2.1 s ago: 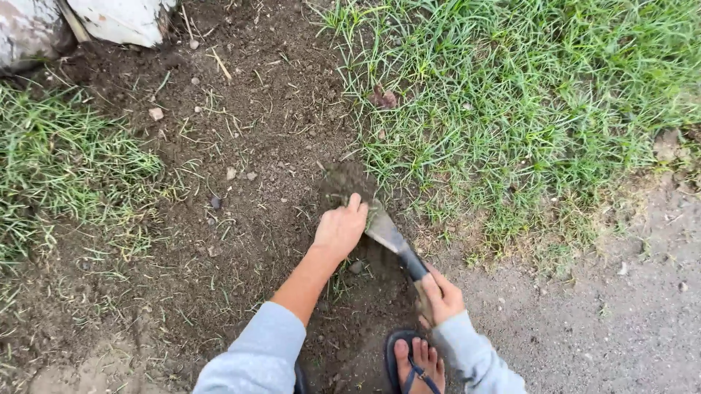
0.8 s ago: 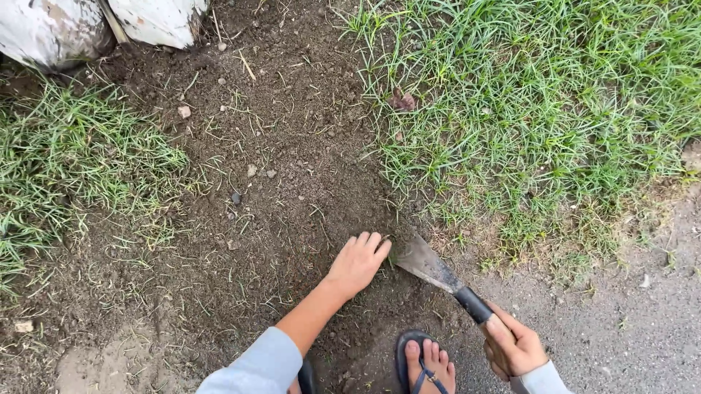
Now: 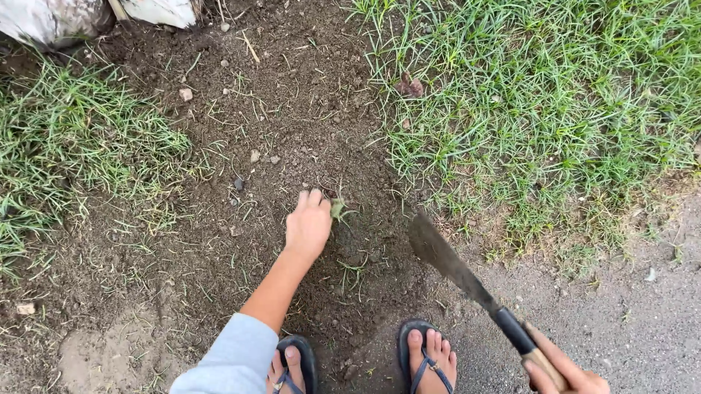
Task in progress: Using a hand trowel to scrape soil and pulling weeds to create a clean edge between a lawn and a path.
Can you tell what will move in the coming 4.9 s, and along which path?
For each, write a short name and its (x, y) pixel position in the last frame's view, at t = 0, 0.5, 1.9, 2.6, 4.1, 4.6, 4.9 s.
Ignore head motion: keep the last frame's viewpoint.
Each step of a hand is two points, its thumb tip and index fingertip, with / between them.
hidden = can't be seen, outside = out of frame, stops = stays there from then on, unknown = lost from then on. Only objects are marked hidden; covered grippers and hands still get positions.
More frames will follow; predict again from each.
hand trowel with wooden handle: (489, 304) (438, 262) (413, 263) (469, 263) (455, 270) stops
clump of grassy weeds: (335, 209) (369, 209) (361, 264) (373, 252) (332, 155) (340, 191) (354, 230)
left hand: (332, 212)/(324, 211) (349, 213)/(362, 197) (371, 282)/(355, 245) (350, 248)/(369, 234) (341, 157)/(321, 161) (318, 194)/(332, 182) (336, 227)/(340, 229)
right hand: (528, 362)/(532, 327) (463, 304)/(466, 276) (441, 301)/(441, 277) (502, 316)/(502, 282) (489, 313)/(489, 284) stops

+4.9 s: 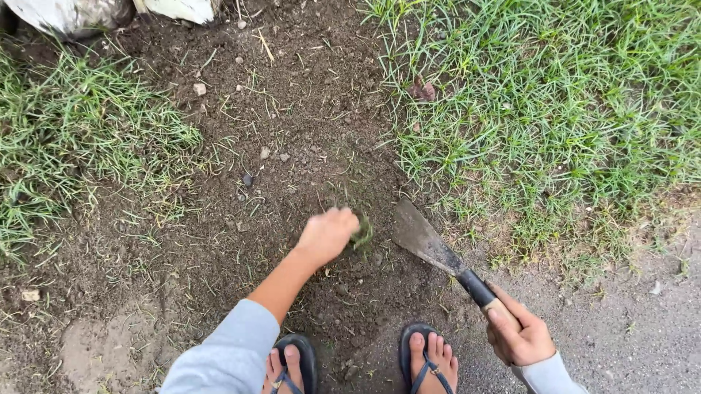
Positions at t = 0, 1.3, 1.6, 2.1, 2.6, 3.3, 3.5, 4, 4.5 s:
hand trowel with wooden handle: (460, 274) hidden (440, 272) (434, 276) (444, 299) (463, 309) (444, 261) (459, 307) (474, 312)
clump of grassy weeds: (360, 232) (364, 176) (363, 173) (378, 189) (391, 204) (368, 197) (371, 195) hidden hidden
left hand: (343, 229)/(347, 231) (360, 184)/(364, 178) (366, 184)/(368, 179) (396, 213)/(408, 206) (392, 214)/(395, 214) (370, 203)/(363, 205) (373, 202)/(367, 204) (402, 198)/(424, 181) (405, 178)/(407, 176)

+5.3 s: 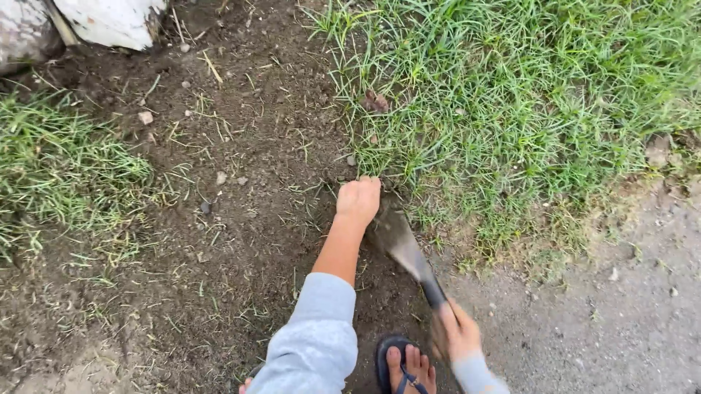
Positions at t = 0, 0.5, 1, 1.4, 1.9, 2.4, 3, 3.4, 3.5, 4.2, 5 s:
hand trowel with wooden handle: (424, 275) (401, 246) (422, 277) (423, 278) (424, 279) (425, 278) (426, 277) (469, 309) (456, 301) (378, 258) (396, 267)
clump of grassy weeds: hidden hidden (364, 208) (372, 180) (359, 183) (342, 191) (298, 178) (346, 260) (331, 241) (311, 198) (287, 185)
left hand: (367, 192)/(370, 192) (332, 188)/(335, 191) (379, 225)/(373, 212) (362, 196)/(365, 188) (367, 188)/(350, 190) (349, 189)/(335, 204) (310, 186)/(292, 186) (331, 257)/(331, 259) (313, 242)/(316, 244) (320, 193)/(304, 190) (290, 193)/(286, 194)
right hand: (448, 321)/(447, 309) (415, 289)/(423, 256) (440, 312)/(440, 293) (439, 316)/(442, 295) (440, 316)/(442, 294) (440, 316)/(442, 295) (442, 317)/(442, 296) (495, 365)/(496, 321) unknown

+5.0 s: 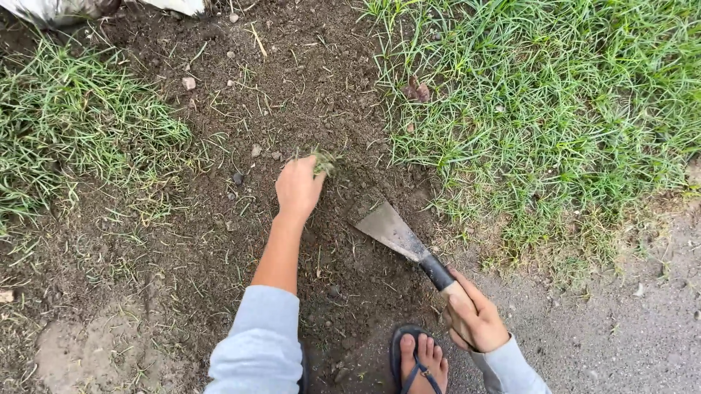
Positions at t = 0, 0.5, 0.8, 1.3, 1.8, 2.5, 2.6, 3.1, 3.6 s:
hand trowel with wooden handle: (423, 256) (423, 257) (423, 257) (429, 281) (413, 258) (426, 240) (433, 246) (435, 253) (435, 254)
clump of grassy weeds: (322, 163) (310, 159) (339, 183) (305, 156) (326, 179) (343, 147) (346, 144) (378, 154) (339, 175)
left hand: (324, 172)/(320, 172) (316, 165)/(318, 169) (338, 188)/(327, 177) (306, 164)/(306, 164) (314, 189)/(320, 185) (352, 147)/(342, 150) (345, 160)/(348, 151) (370, 164)/(374, 150) (335, 179)/(335, 167)
right hand: (452, 302)/(450, 271) (448, 302)/(448, 273) (448, 301)/(447, 272) (452, 317)/(451, 288) (438, 303)/(439, 274) (447, 283)/(452, 255) (457, 297)/(463, 264) (456, 304)/(461, 273) (459, 301)/(463, 271)

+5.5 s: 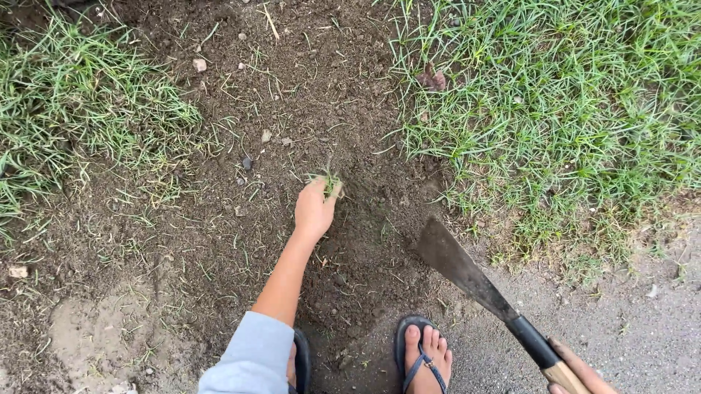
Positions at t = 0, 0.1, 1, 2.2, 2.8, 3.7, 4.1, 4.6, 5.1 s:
hand trowel with wooden handle: (507, 315) (501, 310) (437, 260) (440, 245) (444, 239) (435, 241) (439, 242) stops
clump of grassy weeds: (329, 183) (347, 186) (276, 249) (362, 256) (305, 212) (311, 204) (345, 278) (347, 219) (293, 224)
left hand: (339, 188)/(339, 186) (340, 203)/(353, 194) (285, 243)/(278, 246) (362, 257)/(358, 242) (304, 213)/(300, 203) (312, 218)/(319, 194) (319, 274)/(331, 264) (353, 238)/(351, 221) (311, 220)/(308, 235)

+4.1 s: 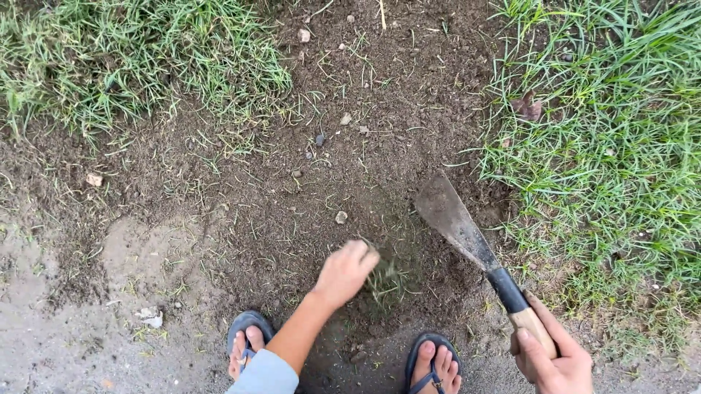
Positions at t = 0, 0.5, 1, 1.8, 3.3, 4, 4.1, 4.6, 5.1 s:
hand trowel with wooden handle: (492, 268) (496, 270) (495, 268) (498, 270) (523, 285) (515, 269) (513, 287) (508, 276) (506, 340)
clump of grassy weeds: (381, 274) (399, 218) (349, 207) (390, 210) hidden hidden hidden hidden hidden
left hand: (356, 262)/(372, 256) (400, 238)/(404, 221) (368, 209)/(359, 222) (386, 216)/(391, 208) (356, 205)/(352, 196) (378, 136)/(389, 141) (397, 151)/(402, 152) (450, 145)/(462, 152) (462, 165)/(472, 167)
right hand: (521, 333)/(532, 300) (525, 335)/(537, 302) (525, 333)/(535, 301) (524, 336)/(537, 304) (548, 354)/(562, 322) (541, 330)/(542, 300) (542, 349)/(542, 321) (524, 322)/(513, 314) (516, 383)/(506, 376)

